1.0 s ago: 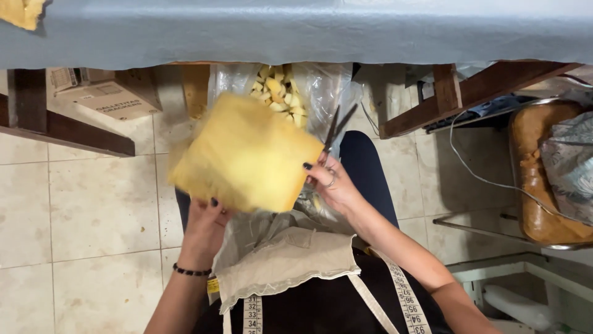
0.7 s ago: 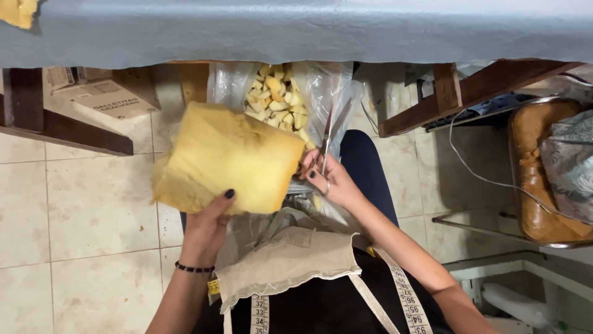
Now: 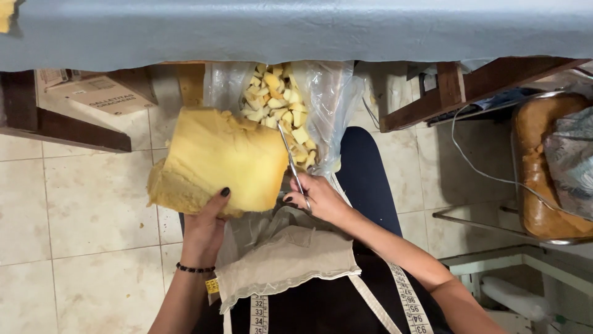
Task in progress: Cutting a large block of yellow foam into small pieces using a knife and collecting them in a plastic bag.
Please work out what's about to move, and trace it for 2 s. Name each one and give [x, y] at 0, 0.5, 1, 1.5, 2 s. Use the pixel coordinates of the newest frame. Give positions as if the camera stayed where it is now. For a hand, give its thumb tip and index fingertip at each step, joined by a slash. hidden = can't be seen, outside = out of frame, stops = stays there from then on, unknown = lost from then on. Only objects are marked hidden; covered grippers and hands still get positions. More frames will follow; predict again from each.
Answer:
right hand: [286, 198]/[296, 195] [287, 197]/[299, 197] [288, 209]/[302, 182] [285, 197]/[301, 190] [295, 205]/[292, 200]

